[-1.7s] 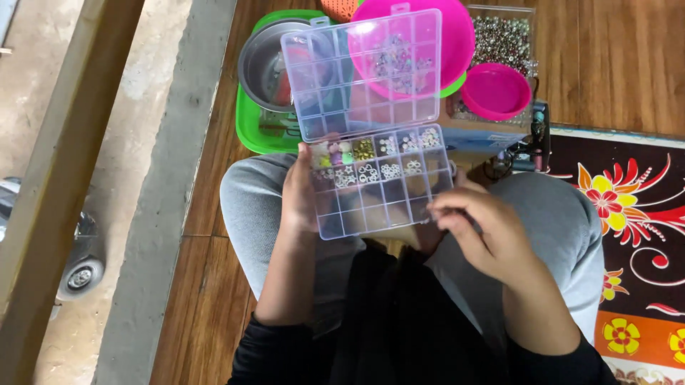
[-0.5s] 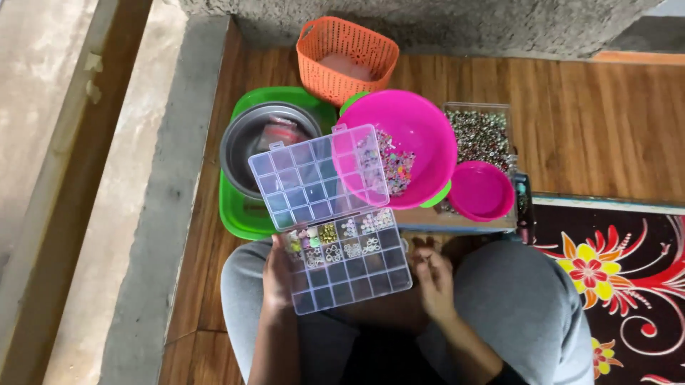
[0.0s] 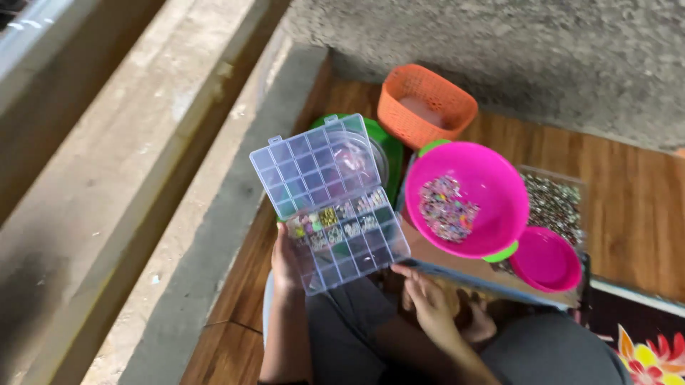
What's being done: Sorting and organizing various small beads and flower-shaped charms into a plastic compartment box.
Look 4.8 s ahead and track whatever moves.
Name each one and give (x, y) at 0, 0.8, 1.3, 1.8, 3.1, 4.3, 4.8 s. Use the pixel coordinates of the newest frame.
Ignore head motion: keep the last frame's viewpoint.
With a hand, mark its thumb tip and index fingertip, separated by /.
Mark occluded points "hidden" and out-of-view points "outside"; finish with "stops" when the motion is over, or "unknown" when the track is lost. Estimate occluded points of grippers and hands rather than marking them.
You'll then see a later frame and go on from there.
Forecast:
clear plastic compartment box: (332, 209) (321, 157) (319, 162) (319, 160) (321, 141) stops
small pink bowl: (546, 260) (546, 260) (546, 260) (546, 260) (536, 260) (564, 226) (511, 186)
metal tweezers: (430, 276) (356, 210) (352, 214) (358, 206) (525, 283) (634, 260) (600, 152)
left hand: (278, 227)/(301, 219) (301, 186)/(300, 185) (301, 194)/(298, 192) (302, 193)/(292, 186) (366, 218)/(367, 195) (546, 206)/(567, 187) (489, 173)/(507, 152)
right hand: (410, 282)/(396, 267) (347, 214)/(344, 226) (345, 216)/(347, 228) (351, 208)/(352, 212) (518, 288)/(524, 267) (618, 275)/(600, 243) (609, 159)/(573, 174)

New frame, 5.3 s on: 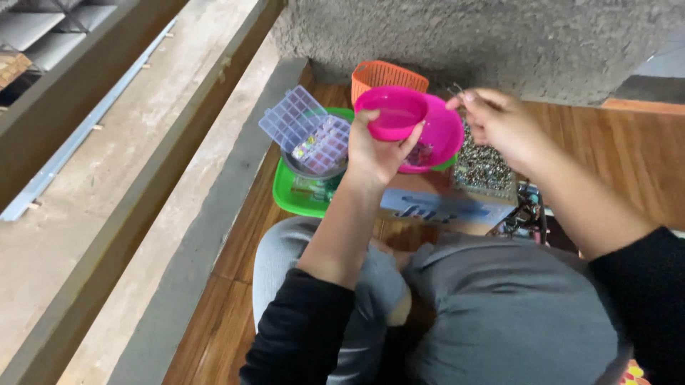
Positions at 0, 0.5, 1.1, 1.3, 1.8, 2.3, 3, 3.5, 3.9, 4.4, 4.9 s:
small pink bowl: (391, 112) (381, 110) (374, 136) (356, 135) (329, 138) (348, 137) (360, 135) (365, 142) (363, 142) (366, 148) (367, 148)
large pink bowl with green handles: (425, 136) (425, 136) (425, 136) (425, 136) (397, 149) stops
metal tweezers: (458, 92) (465, 134) (474, 97) (441, 115) (417, 204) (415, 169) (407, 172) (408, 169) (412, 159) (418, 145) (415, 146)
left hand: (377, 109)/(388, 109) (367, 108)/(377, 109) (358, 140)/(372, 130) (340, 140)/(349, 135) (315, 144)/(323, 141) (339, 148)/(341, 141) (350, 140)/(345, 121) (353, 146)/(350, 128) (352, 147)/(347, 127) (355, 153)/(341, 130) (355, 150)/(337, 134)
right hand: (467, 93)/(450, 107) (471, 137)/(458, 136) (488, 103)/(480, 103) (452, 115)/(447, 118) (433, 204)/(424, 201) (428, 163)/(427, 168) (407, 179)/(415, 177) (408, 170)/(415, 169) (408, 177)/(418, 177) (419, 142)/(424, 140) (419, 156)/(419, 159)

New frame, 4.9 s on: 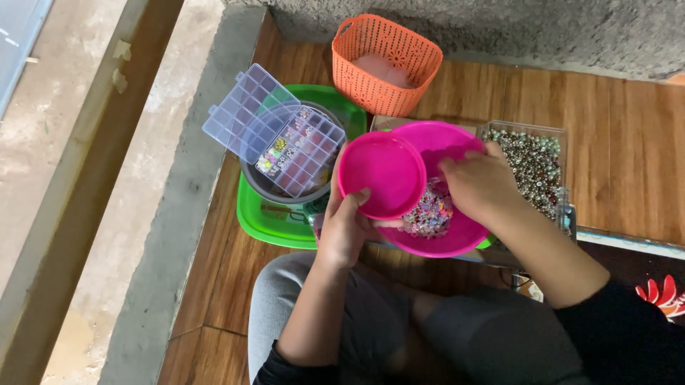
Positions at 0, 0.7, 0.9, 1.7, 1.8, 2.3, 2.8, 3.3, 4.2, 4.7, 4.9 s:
small pink bowl: (382, 175) (383, 178) (381, 178) (385, 178) (385, 178) (380, 176) (366, 169) (371, 172) (386, 177) (384, 180) (386, 185)
metal tweezers: (452, 171) (447, 171) (445, 171) (447, 171) (447, 171) (448, 172) (436, 146) (420, 196) (437, 166) (440, 215) (440, 215)
white bow-shaped charm: hidden hidden (435, 171) (401, 199) (401, 199) (396, 197) hidden hidden hidden hidden hidden
left hand: (366, 194)/(337, 152) (368, 191)/(343, 146) (364, 192)/(340, 147) (368, 188)/(346, 147) (368, 188)/(346, 147) (362, 186)/(342, 149) (346, 180)/(330, 147) (350, 181)/(333, 147) (367, 193)/(359, 147) (364, 194)/(345, 157) (368, 197)/(349, 154)
right hand: (453, 177)/(450, 175) (440, 190)/(449, 192) (452, 174)/(455, 171) (439, 183)/(448, 185) (438, 182)/(448, 186) (449, 170)/(454, 171) (443, 153)/(441, 147) (424, 204)/(423, 200) (448, 161)/(448, 159) (445, 217)/(441, 211) (437, 229)/(435, 222)

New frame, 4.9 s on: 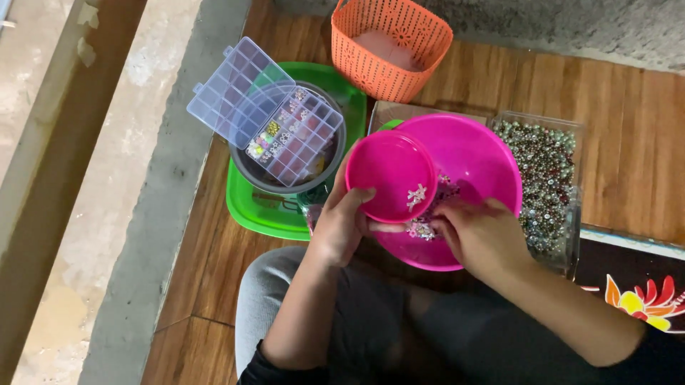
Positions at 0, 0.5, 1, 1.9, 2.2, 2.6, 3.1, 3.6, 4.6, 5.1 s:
small pink bowl: (391, 176) (392, 178) (394, 179) (398, 182) (398, 182) (398, 181) (398, 186) (402, 188) stops
metal tweezers: (445, 208) (446, 208) (448, 208) hidden hidden hidden (455, 174) (448, 185) (435, 206) (434, 208)
white bow-shaped charm: hidden hidden hidden hidden hidden hidden (392, 187) (415, 194) hidden hidden
left hand: (371, 189)/(352, 142) (372, 192)/(354, 141) (374, 192)/(358, 144) (381, 194)/(367, 148) (379, 194)/(365, 149) (378, 198)/(372, 150) (378, 201)/(373, 154) (382, 201)/(372, 150) (383, 208)/(377, 149) (385, 209)/(378, 151)
right hand: (440, 223)/(439, 215) (443, 222)/(443, 215) (452, 213)/(450, 210) (445, 207)/(445, 208) (441, 212)/(446, 215) (458, 196)/(451, 193) (461, 171)/(463, 170) (453, 224)/(452, 223) (434, 210)/(436, 206) (436, 212)/(436, 210)

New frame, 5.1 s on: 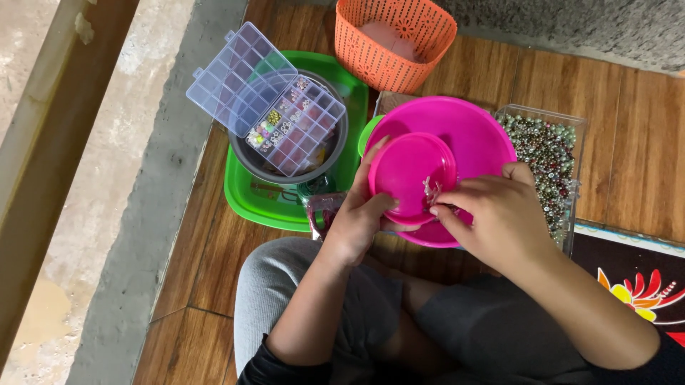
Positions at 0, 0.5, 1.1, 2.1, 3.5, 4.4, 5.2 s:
metal tweezers: (441, 203) (467, 199) hidden hidden hidden hidden hidden
left hand: (391, 203)/(386, 143) (386, 199)/(377, 140) (386, 194)/(367, 140) (384, 199)/(377, 145) (387, 197)/(373, 143) stops
right hand: (442, 208)/(442, 205) (468, 202)/(469, 201) (451, 211)/(454, 212) (472, 207)/(464, 197) (461, 200)/(462, 204) (456, 196)/(471, 194) (450, 204)/(469, 201)

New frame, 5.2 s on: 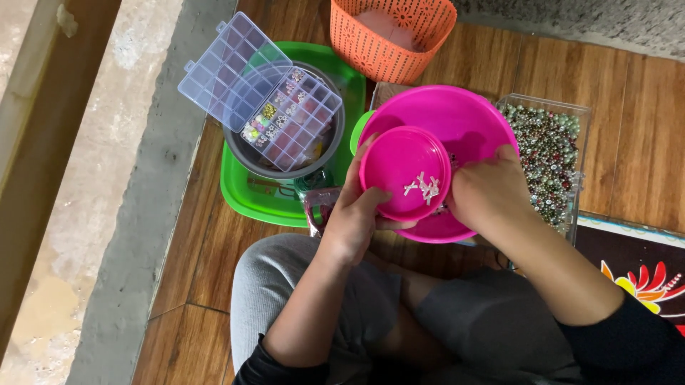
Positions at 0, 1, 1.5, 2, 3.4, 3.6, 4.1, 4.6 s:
metal tweezers: hidden hidden hidden (487, 152) (476, 151) (485, 137) (450, 164) hidden
white bow-shaped charm: hidden hidden hidden hidden (456, 154) (464, 140) (427, 171) hidden
right hand: (449, 198)/(469, 195) (466, 196)/(477, 202) (452, 202)/(468, 204) (490, 153)/(498, 144) (485, 152)/(486, 145) (491, 144)/(493, 133) (452, 170)/(453, 160) (469, 169)/(466, 171)

